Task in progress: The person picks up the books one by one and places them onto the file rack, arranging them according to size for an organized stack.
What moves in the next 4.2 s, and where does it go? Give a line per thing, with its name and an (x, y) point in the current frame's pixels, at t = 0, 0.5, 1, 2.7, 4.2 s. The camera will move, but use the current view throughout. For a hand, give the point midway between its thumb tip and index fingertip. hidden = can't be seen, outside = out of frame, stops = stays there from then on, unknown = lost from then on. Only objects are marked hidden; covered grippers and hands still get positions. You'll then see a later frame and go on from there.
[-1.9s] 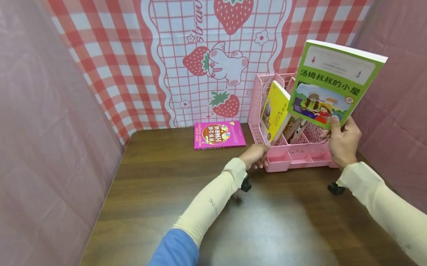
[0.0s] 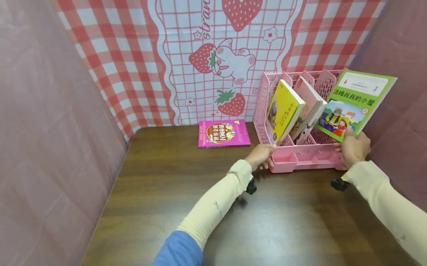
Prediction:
green illustrated book: (353, 106) (332, 108) hidden (329, 107) (330, 111)
left hand: (279, 147) (279, 148) (279, 148) (277, 151) (211, 146)
right hand: (348, 127) (333, 127) unknown

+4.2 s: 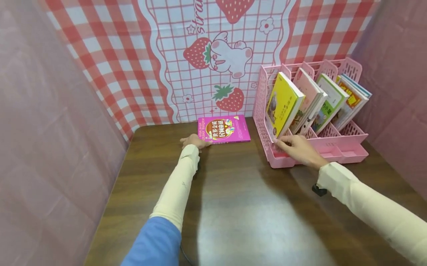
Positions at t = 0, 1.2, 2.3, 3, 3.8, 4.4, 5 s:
magenta fairy tale book: (223, 129) (203, 136) (197, 137) (211, 131) (239, 150) (255, 143) (287, 124)
left hand: (210, 143) (184, 138) (194, 142) (200, 134) (223, 139) (229, 142) (250, 147)
right hand: (278, 146) (276, 149) (275, 153) (272, 152) (260, 162) (271, 157) (295, 144)

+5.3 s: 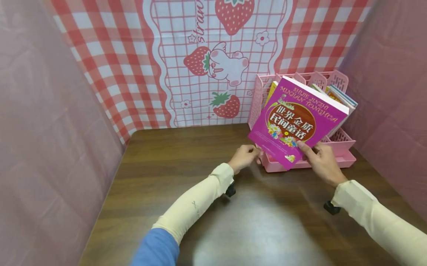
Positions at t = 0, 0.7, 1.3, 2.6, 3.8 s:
magenta fairy tale book: (295, 122) (319, 117) (350, 115) (347, 104) (321, 108)
left hand: (264, 152) (273, 150) stops
right hand: (301, 144) (320, 139) (345, 139) (346, 124) (318, 130)

